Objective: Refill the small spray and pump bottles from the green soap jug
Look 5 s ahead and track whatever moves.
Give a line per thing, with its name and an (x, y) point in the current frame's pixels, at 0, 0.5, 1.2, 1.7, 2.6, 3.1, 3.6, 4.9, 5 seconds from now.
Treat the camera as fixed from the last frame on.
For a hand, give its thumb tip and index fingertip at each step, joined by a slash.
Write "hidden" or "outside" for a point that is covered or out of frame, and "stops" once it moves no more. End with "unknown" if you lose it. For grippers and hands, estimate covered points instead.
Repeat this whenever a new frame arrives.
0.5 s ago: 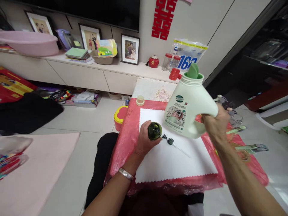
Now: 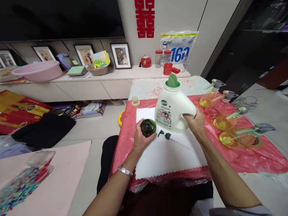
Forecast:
small dark green bottle: (148, 128) (148, 127) (149, 128) (157, 142) (155, 143) (156, 144) stops
dark green pump head with tube: (166, 135) (166, 135) (174, 127) (178, 118) (156, 135) stops
left hand: (154, 133)/(143, 120) (154, 133)/(144, 119) (156, 137)/(145, 121) (163, 151)/(152, 130) (155, 145)/(152, 132) (155, 140)/(152, 132) (154, 139)/(154, 132) (156, 140)/(152, 134) (156, 140)/(153, 135)
right hand: (184, 114)/(187, 110) (174, 138)/(174, 134) (174, 134)/(172, 125) (177, 124)/(177, 112) (157, 140)/(153, 133) (158, 139)/(155, 133) stops

